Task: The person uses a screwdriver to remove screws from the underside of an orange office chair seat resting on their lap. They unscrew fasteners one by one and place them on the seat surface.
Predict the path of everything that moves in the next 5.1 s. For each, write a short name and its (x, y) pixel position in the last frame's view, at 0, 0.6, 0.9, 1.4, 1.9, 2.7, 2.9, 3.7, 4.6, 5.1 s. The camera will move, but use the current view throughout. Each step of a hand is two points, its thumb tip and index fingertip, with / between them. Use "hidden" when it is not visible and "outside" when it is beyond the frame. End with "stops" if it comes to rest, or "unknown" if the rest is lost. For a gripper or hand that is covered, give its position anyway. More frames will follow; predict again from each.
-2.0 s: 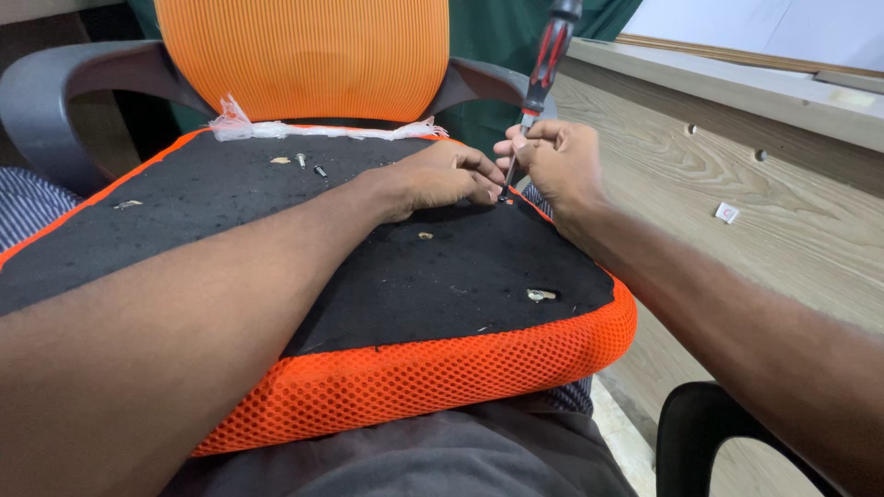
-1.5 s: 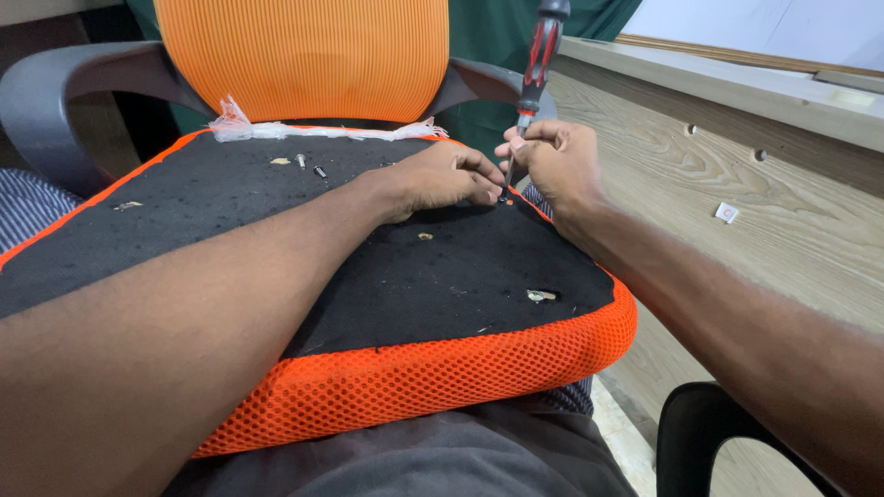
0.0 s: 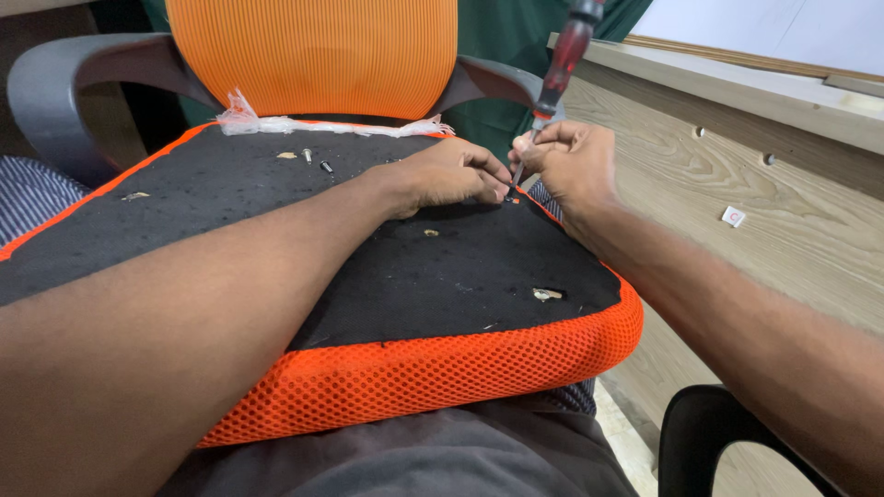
left hand: (498, 199)/(508, 186) (498, 198)/(508, 185) (498, 200)/(507, 186) (498, 202)/(507, 184) (497, 201)/(507, 184) (495, 202)/(507, 184) (495, 202)/(507, 184) (521, 191)/(505, 189) (514, 185)/(511, 182) (510, 189)/(509, 187)
right hand: (519, 143)/(523, 146) (516, 144)/(529, 145) (521, 142)/(519, 131) (522, 138)/(518, 135) (511, 143)/(522, 141) (517, 142)/(530, 120) (556, 109)/(542, 114) (525, 109)/(550, 117) (534, 91)/(526, 101) (524, 96)/(524, 100)

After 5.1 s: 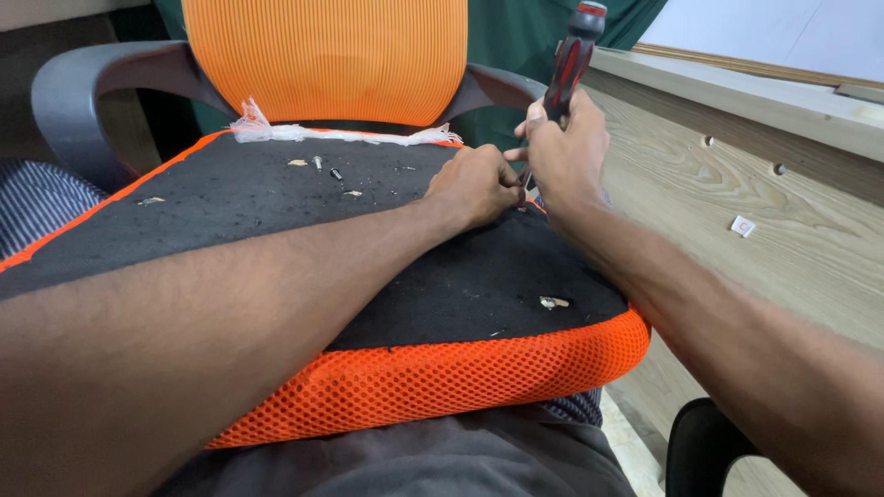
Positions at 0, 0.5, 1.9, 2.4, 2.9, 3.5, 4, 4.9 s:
red and black screwdriver: (555, 105) (555, 102) (559, 133) (557, 137) (548, 141) (545, 140) (475, 162) (464, 192)
left hand: (520, 200)/(519, 198) (521, 200)/(521, 198) (469, 188)/(461, 176) (447, 180)/(427, 165) (338, 167)/(320, 153) (337, 167)/(331, 166) (401, 169)/(398, 167) (315, 166)/(305, 151)
right hand: (538, 108)/(537, 112) (543, 112)/(539, 97) (530, 147)/(527, 141) (525, 148)/(522, 146) (515, 155)/(512, 154) (512, 153)/(513, 153) (472, 176)/(464, 167) (453, 216)/(455, 211)

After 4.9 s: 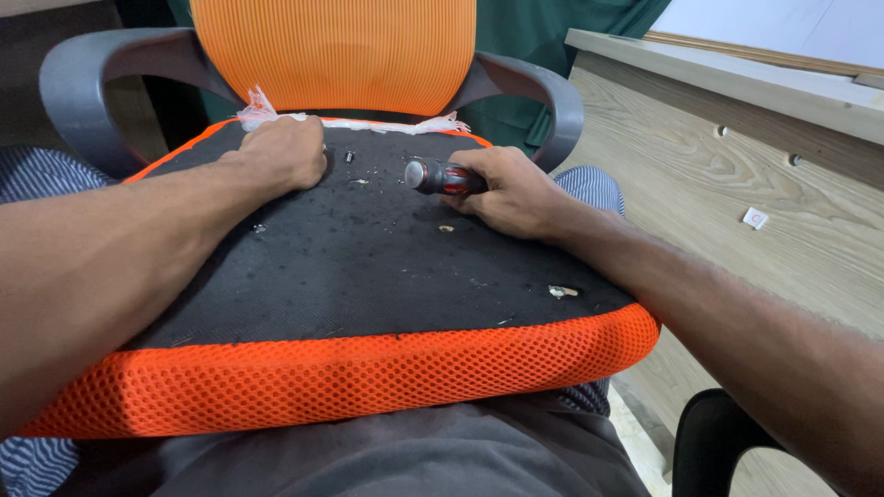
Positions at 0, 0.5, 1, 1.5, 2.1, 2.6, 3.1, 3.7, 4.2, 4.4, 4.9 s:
red and black screwdriver: (466, 179) (471, 166) (564, 106) (568, 111) (562, 113) (555, 114) (553, 116) (562, 102) (584, 117) (578, 111) (539, 98)
silver screw: hidden hidden hidden (408, 179) (460, 216) (446, 220) (444, 217) (448, 216) (449, 208) stops
left hand: (316, 155)/(306, 140) (344, 147)/(337, 147) (433, 178)/(432, 158) (415, 172)/(419, 168) (467, 218)/(459, 211) (452, 222)/(455, 213) (452, 226)/(459, 212) (448, 226)/(452, 209) (451, 225)/(447, 206) (447, 227)/(449, 207) (451, 225)/(450, 213)
right hand: (455, 204)/(457, 199) (457, 184)/(455, 174) (543, 80)/(533, 121) (552, 79)/(544, 115) (536, 104)/(550, 110) (529, 103)/(539, 110) (527, 108)/(535, 115) (529, 90)/(528, 110) (535, 130)/(571, 107) (534, 137)/(551, 112) (506, 124)/(519, 118)

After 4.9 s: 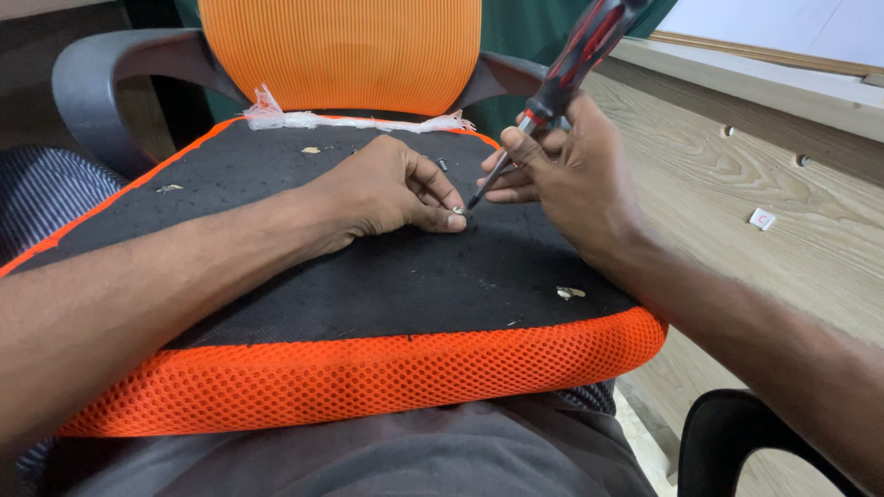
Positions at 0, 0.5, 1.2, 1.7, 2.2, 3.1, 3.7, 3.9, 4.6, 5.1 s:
red and black screwdriver: (548, 102) (555, 95) (550, 98) (548, 94) (535, 91) (516, 89) (511, 89) (519, 90) (526, 98) (517, 94)
right hand: (515, 128)/(527, 121) (521, 121)/(529, 105) (514, 125)/(523, 107) (509, 124)/(521, 105) (496, 136)/(505, 105) (475, 155)/(474, 154) (469, 157)/(478, 158) (475, 154)/(473, 152) (471, 154)/(468, 150) (469, 153)/(486, 156)

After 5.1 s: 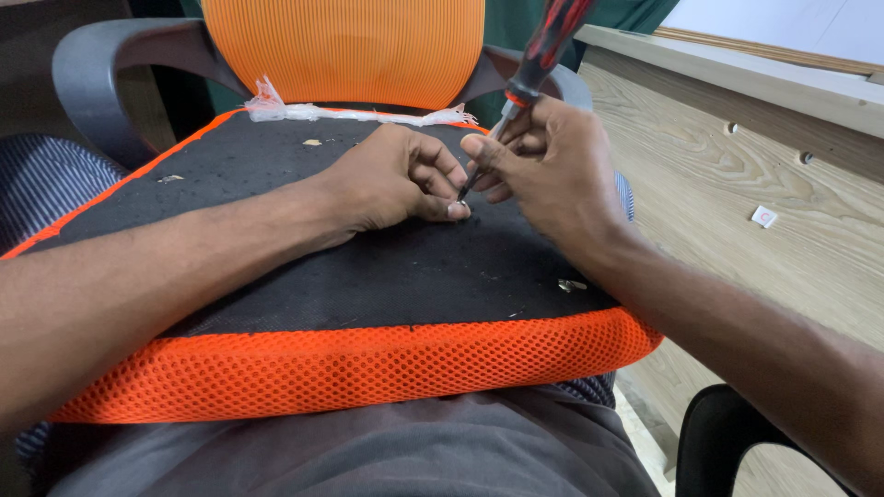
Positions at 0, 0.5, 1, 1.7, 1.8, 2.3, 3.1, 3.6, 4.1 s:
red and black screwdriver: (526, 80) (518, 81) (524, 79) (518, 75) (509, 75) (509, 76) (506, 77) (517, 80) (508, 80)
left hand: (459, 213)/(461, 193) (459, 213)/(457, 192) (457, 212)/(456, 186) (456, 209)/(456, 175) (457, 211)/(457, 179) (457, 208)/(455, 178) (455, 210)/(456, 179) (457, 212)/(455, 179) (455, 215)/(455, 188)
right hand: (475, 140)/(493, 144) (481, 137)/(473, 131) (480, 135)/(479, 136) (475, 145)/(478, 137) (471, 142)/(468, 127) (471, 145)/(485, 142) (469, 140)/(466, 123) (473, 149)/(488, 142) (474, 149)/(474, 147)

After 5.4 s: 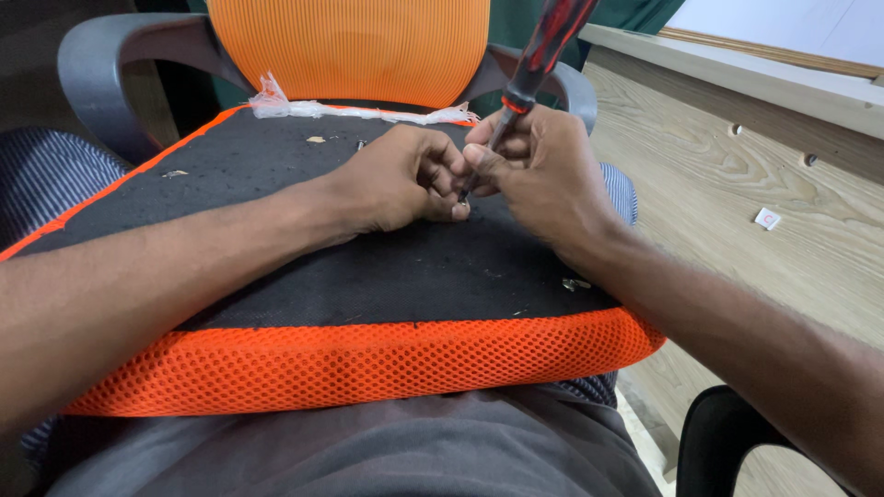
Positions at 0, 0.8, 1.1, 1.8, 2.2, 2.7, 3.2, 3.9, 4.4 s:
red and black screwdriver: (525, 84) (538, 81) (542, 80) (531, 79) (524, 81) (515, 78) (502, 70) (512, 74) (498, 77)
left hand: (464, 215)/(462, 191) (464, 219)/(463, 211) (466, 216)/(459, 212) (469, 222)/(459, 216) (468, 225)/(459, 217) (469, 226)/(464, 219) (470, 223)/(459, 221) (470, 221)/(455, 219) (472, 224)/(441, 226)
right hand: (473, 151)/(477, 144) (479, 141)/(479, 144) (489, 133)/(483, 134) (486, 141)/(486, 138) (484, 147)/(486, 139) (475, 152)/(484, 151) (468, 145)/(464, 135) (478, 140)/(473, 132) (468, 146)/(463, 125)

